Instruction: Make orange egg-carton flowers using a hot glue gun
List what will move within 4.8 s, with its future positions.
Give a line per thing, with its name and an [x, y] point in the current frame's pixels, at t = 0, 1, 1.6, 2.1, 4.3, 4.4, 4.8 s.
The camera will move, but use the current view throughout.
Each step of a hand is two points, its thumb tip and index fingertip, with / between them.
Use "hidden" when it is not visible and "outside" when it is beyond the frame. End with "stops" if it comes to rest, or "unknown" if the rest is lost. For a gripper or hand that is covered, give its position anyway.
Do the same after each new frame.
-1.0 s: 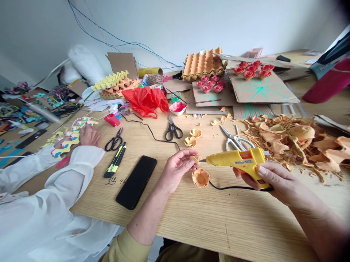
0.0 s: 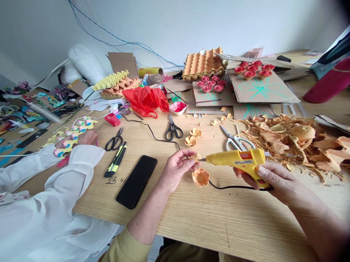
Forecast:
yellow hot glue gun: [243, 161] [244, 159] [244, 159] [245, 158] [245, 161] [245, 161] [258, 136]
small rolled orange flower bud: [196, 157] [196, 156] [196, 156] [196, 157] [195, 156] [194, 156] [192, 152]
left hand: [197, 159]/[195, 155] [197, 159]/[194, 155] [197, 159]/[196, 155] [196, 159]/[196, 155] [194, 158]/[194, 153] [194, 158]/[193, 152] [192, 156]/[189, 149]
right hand: [256, 169]/[245, 180] [256, 167]/[248, 179] [257, 168]/[246, 177] [257, 166]/[243, 175] [257, 168]/[252, 179] [257, 167]/[250, 180] [258, 147]/[254, 148]

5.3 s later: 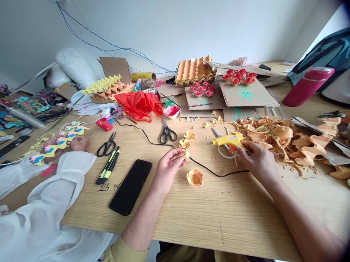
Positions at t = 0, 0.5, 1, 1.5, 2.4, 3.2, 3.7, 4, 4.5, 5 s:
layered orange egg-carton flower cup: [195, 178] [195, 178] [195, 178] [195, 178] [202, 184] stops
small rolled orange flower bud: [185, 155] [191, 159] [199, 169] [211, 167] [204, 184] [203, 185] stops
left hand: [186, 157]/[183, 152] [190, 163]/[192, 156] [201, 172]/[198, 168] [204, 183]/[195, 168] [208, 195]/[207, 179] [210, 196]/[207, 179] [209, 196]/[206, 180] [209, 196]/[206, 181] [210, 197]/[206, 181] [200, 189]/[199, 183]
right hand: [234, 146]/[238, 148] [234, 148]/[235, 144] [206, 173]/[200, 166] [215, 171]/[208, 162] [208, 186]/[201, 181] [205, 186]/[202, 186] [205, 186]/[203, 187] [203, 189]/[200, 187] [203, 189]/[198, 186] [206, 185]/[200, 182]

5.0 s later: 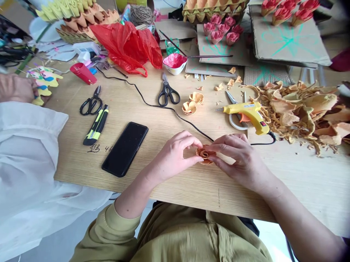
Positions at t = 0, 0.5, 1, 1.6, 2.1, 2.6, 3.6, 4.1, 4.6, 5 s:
layered orange egg-carton flower cup: [206, 156] [206, 156] [206, 156] [206, 156] [205, 156] [204, 154] [175, 83] [180, 82] stops
small rolled orange flower bud: [205, 154] [205, 155] [205, 155] [205, 154] [205, 154] [204, 154] [175, 82] [180, 81] stops
left hand: [202, 159]/[202, 152] [202, 155]/[200, 157] [202, 156]/[200, 157] [203, 157]/[201, 157] [202, 157]/[200, 156] [206, 170]/[212, 147] [178, 93]/[177, 80] [179, 90]/[179, 79] [186, 112]/[189, 118] [188, 117]/[189, 122]
right hand: [211, 155]/[204, 151] [209, 156]/[205, 154] [209, 156]/[205, 154] [210, 155]/[207, 155] [210, 155]/[204, 153] [247, 134]/[238, 133] [241, 139]/[234, 137] [247, 135]/[241, 132] [252, 122]/[258, 112] [247, 123]/[257, 109]

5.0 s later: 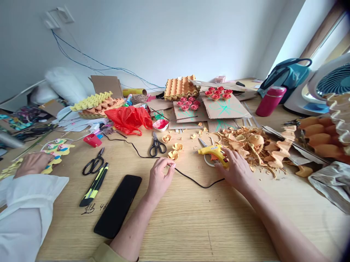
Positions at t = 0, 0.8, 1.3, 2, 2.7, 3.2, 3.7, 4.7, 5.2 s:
long thin pale stick: [219, 165] [219, 165] [219, 165] [216, 150] [224, 150] [225, 156] [248, 166] [235, 158] [243, 164]
orange egg-carton petal cup: [173, 156] [173, 156] [173, 156] [173, 156] [173, 156] [173, 156] [176, 156] [175, 157] [180, 162]
orange egg-carton petal cup: [174, 154] [174, 154] [174, 154] [174, 154] [174, 154] [174, 154] [175, 155] [175, 156] [180, 160]
left hand: [172, 164]/[174, 168] [211, 166]/[215, 162] [207, 164]/[213, 165] [203, 163]/[208, 164] [207, 161]/[209, 162] [177, 166]/[181, 165] [178, 159]/[173, 150] [179, 161]/[176, 154] [186, 166]/[182, 153]
right hand: [219, 161]/[222, 149] [229, 156]/[227, 154] [226, 156]/[221, 158] [222, 166]/[217, 159] [231, 162]/[231, 164] [237, 166]/[236, 167] [271, 187]/[267, 190] [239, 167]/[240, 167] [203, 172]/[200, 171]

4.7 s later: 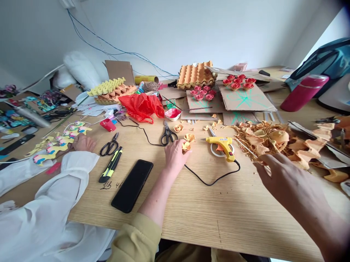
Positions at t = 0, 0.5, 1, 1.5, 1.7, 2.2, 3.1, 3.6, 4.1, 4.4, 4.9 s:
long thin pale stick: [253, 154] [261, 160] stops
orange egg-carton petal cup: [186, 147] [192, 152] [195, 155] [207, 173] [209, 177] [209, 175] [196, 166] [202, 161] [206, 168] [209, 172] [210, 171]
orange egg-carton petal cup: [186, 146] [193, 150] [195, 153] [208, 172] [211, 176] [219, 166] [212, 174] [215, 170] [220, 165] [212, 169] [211, 168]
left hand: [189, 151]/[187, 144] [199, 156]/[196, 143] [200, 160]/[198, 148] [210, 184]/[211, 165] [211, 188]/[212, 172] [208, 185]/[212, 171] [198, 176]/[197, 165] [207, 171]/[198, 158] [212, 179]/[209, 164] [219, 182]/[214, 166] [219, 179]/[215, 164]
right hand: [256, 163]/[257, 163] [216, 164]/[213, 162] [217, 172]/[213, 176] [222, 169]/[218, 168] [221, 179]/[215, 176] [227, 175]/[223, 175] [218, 181]/[216, 179] [217, 176]/[214, 166] [223, 175]/[221, 162] [215, 178]/[212, 164] [217, 176]/[212, 163]

